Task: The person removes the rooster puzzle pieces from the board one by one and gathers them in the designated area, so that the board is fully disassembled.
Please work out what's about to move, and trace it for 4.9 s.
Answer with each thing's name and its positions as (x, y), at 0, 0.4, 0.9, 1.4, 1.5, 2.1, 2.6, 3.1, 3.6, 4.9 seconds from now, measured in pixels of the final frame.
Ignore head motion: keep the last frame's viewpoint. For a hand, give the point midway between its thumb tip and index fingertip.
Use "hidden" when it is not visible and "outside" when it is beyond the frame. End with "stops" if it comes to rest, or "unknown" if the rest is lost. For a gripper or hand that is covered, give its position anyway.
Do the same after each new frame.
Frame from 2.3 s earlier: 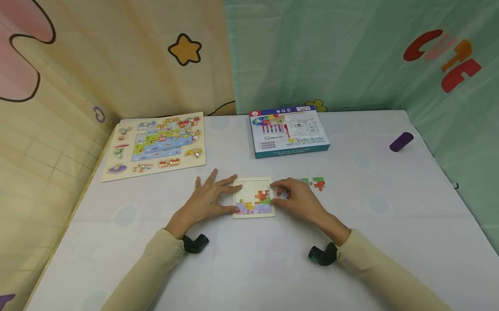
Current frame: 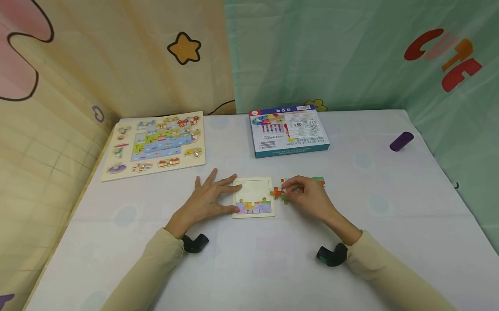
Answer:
orange and green puzzle piece: (277, 193) (298, 192) (317, 194) (321, 196) stops
right hand: (283, 192) (305, 192) (326, 192) (327, 195) (327, 195) (327, 196) (327, 197) (313, 192) (257, 202) (243, 206)

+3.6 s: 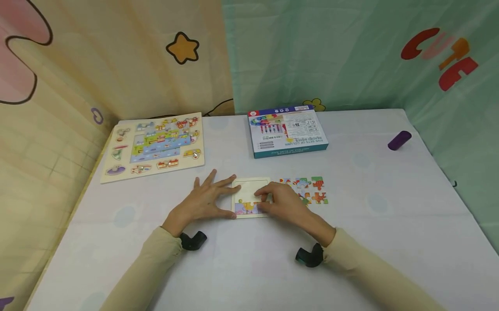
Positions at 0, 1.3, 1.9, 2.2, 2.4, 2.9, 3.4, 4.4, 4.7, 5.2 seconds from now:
purple corner puzzle piece with pink spot: (240, 208) (241, 209) (257, 211) (273, 213) (281, 215) (290, 217) (290, 217) hidden hidden hidden
right hand: (256, 202) (242, 207) (260, 209) (276, 211) (284, 212) (293, 214) (293, 214) (265, 207) (256, 207) (256, 209)

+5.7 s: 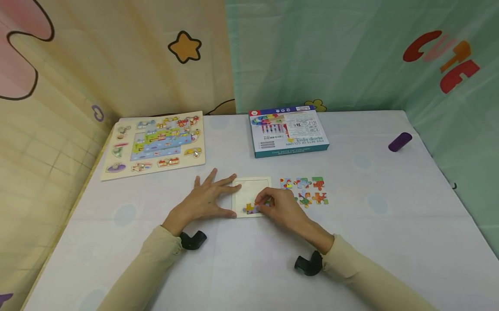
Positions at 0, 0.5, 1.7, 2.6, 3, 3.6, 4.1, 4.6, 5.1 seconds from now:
yellow and purple puzzle piece: (252, 208) (261, 208) (307, 215) hidden hidden hidden hidden (308, 217) (308, 217)
purple puzzle piece with green top: (264, 207) (264, 207) (264, 207) (264, 207) (264, 207) (264, 207) (265, 207) (299, 208) hidden
right hand: (255, 207) (267, 207) (314, 215) (296, 207) (270, 205) (264, 204) (266, 201) (299, 201) unknown

